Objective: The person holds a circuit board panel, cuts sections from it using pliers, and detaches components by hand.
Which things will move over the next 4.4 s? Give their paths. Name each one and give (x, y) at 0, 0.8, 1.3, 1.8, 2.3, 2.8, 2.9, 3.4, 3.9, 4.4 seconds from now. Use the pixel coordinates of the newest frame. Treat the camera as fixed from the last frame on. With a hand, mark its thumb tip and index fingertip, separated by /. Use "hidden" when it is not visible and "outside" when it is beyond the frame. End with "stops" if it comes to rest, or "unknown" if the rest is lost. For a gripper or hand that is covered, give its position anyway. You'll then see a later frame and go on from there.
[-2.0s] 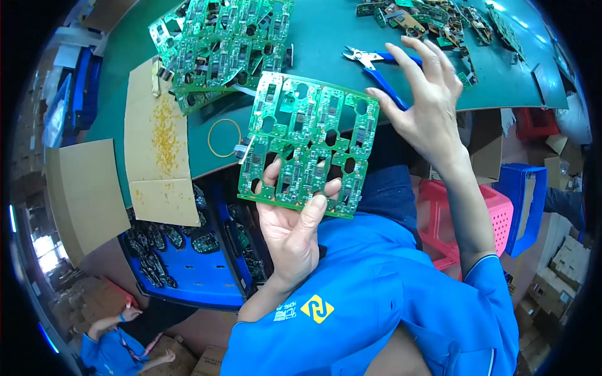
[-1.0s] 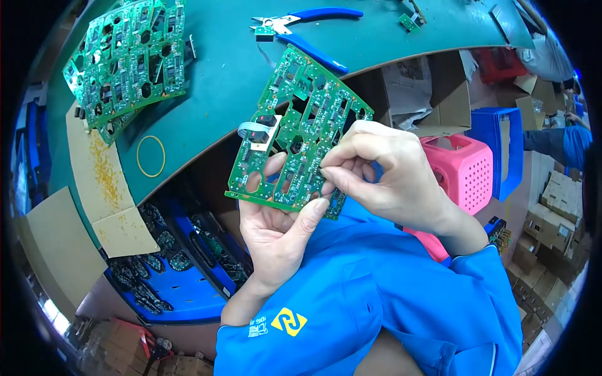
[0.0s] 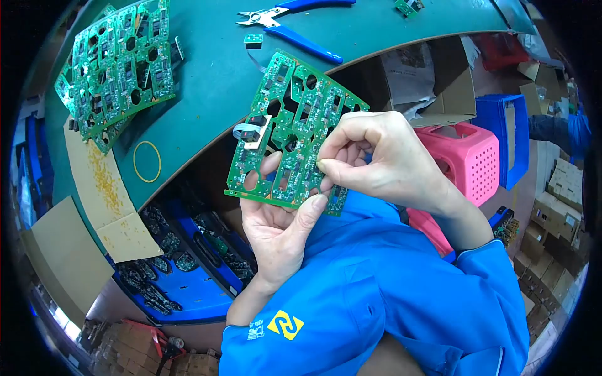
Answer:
green circuit board panel: (306, 138) (303, 138) (292, 148) (282, 147) (288, 138) (297, 134) (298, 135) (313, 135) (323, 138) (326, 137)
blue-handled cutting pliers: (283, 23) (283, 23) (283, 23) (358, 23) (343, 181) (347, 181) (348, 181) (366, 180) (374, 179) (378, 177)

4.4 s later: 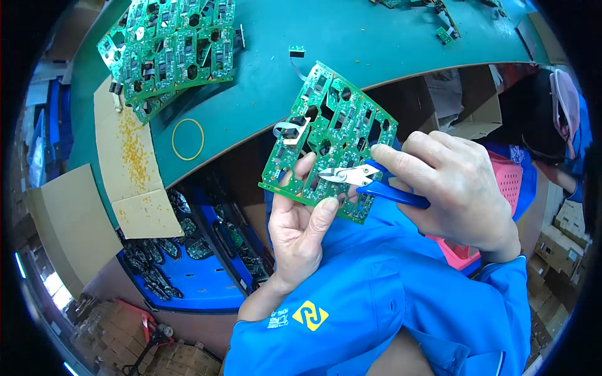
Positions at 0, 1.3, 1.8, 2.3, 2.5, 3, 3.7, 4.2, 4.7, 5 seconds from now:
green circuit board panel: (331, 142) (332, 139) (332, 140) (333, 137) (333, 137) (334, 138) (318, 147) (287, 151) (301, 148) (303, 147)
blue-handled cutting pliers: (371, 179) (369, 174) (370, 178) (371, 174) (369, 174) (369, 190) (377, 61) (337, 174) (344, 177) (346, 178)
left hand: (334, 202)/(302, 153) (335, 199)/(304, 149) (335, 201)/(305, 153) (335, 201)/(304, 150) (338, 200)/(305, 149) (335, 200)/(302, 151) (311, 205)/(288, 156) (297, 211)/(266, 160) (314, 213)/(278, 161) (315, 213)/(280, 160)
right hand: (406, 190)/(384, 153) (402, 177)/(384, 146) (406, 185)/(384, 156) (405, 180)/(386, 147) (405, 177)/(385, 145) (407, 189)/(386, 161) (384, 99)/(377, 42) (366, 185)/(338, 138) (375, 190)/(349, 143) (379, 192)/(354, 146)

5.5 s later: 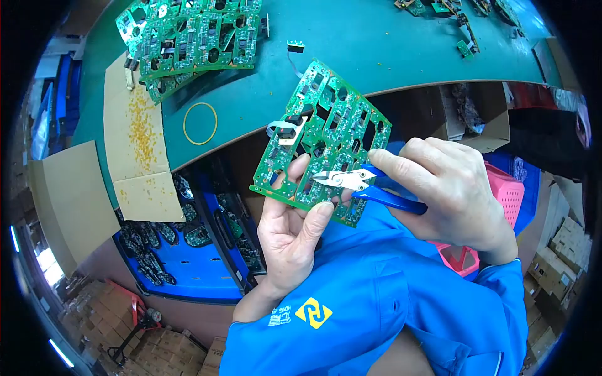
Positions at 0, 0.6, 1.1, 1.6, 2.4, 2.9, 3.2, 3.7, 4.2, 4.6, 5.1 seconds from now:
green circuit board panel: (325, 144) (329, 143) (328, 143) (328, 143) (328, 140) (330, 139) (327, 143) (317, 150) (335, 152) stops
blue-handled cutting pliers: (367, 182) (367, 179) (366, 181) (369, 186) (366, 181) (369, 179) (401, 110) (367, 31) stops
right hand: (397, 195)/(380, 157) (397, 193)/(383, 147) (397, 199)/(381, 149) (402, 195)/(385, 163) (395, 190)/(382, 153) (401, 192)/(386, 160) (409, 137)/(407, 94) (346, 160)/(338, 136) (343, 180)/(342, 164) (347, 178)/(346, 166) (350, 176)/(349, 168)

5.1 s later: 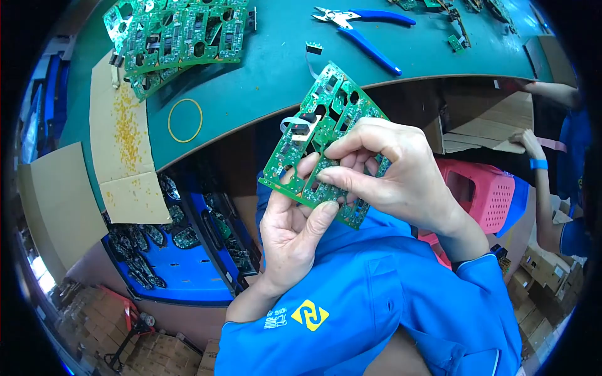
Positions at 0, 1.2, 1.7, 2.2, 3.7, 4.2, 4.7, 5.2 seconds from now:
green circuit board panel: (327, 146) (328, 137) (328, 136) (327, 135) (331, 135) (335, 135) (330, 121) (352, 124)

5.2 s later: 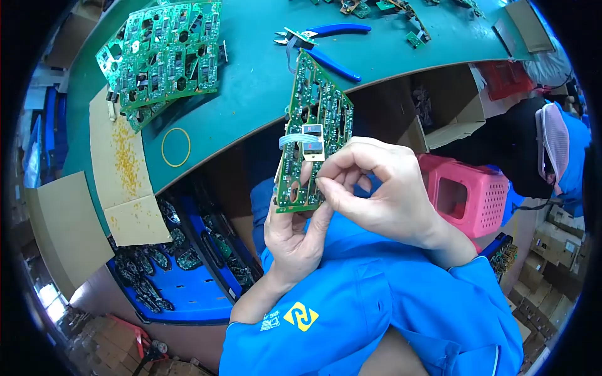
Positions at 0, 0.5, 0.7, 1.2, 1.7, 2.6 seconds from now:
green circuit board panel: (316, 133) (320, 138) (318, 145) (319, 155) (292, 170) (318, 180)
blue-handled cutting pliers: (320, 40) (320, 40) (320, 40) (320, 40) (324, 42) (345, 157)
left hand: (333, 208)/(302, 167) (331, 208)/(299, 168) (320, 204)/(294, 156) (292, 202)/(287, 159) (242, 178)/(264, 150) (273, 172)/(301, 157)
right hand: (332, 186)/(331, 179) (354, 178)/(353, 174) (392, 153)/(387, 148) (374, 111)/(370, 79) (348, 67)/(324, 22) (369, 155)/(337, 122)

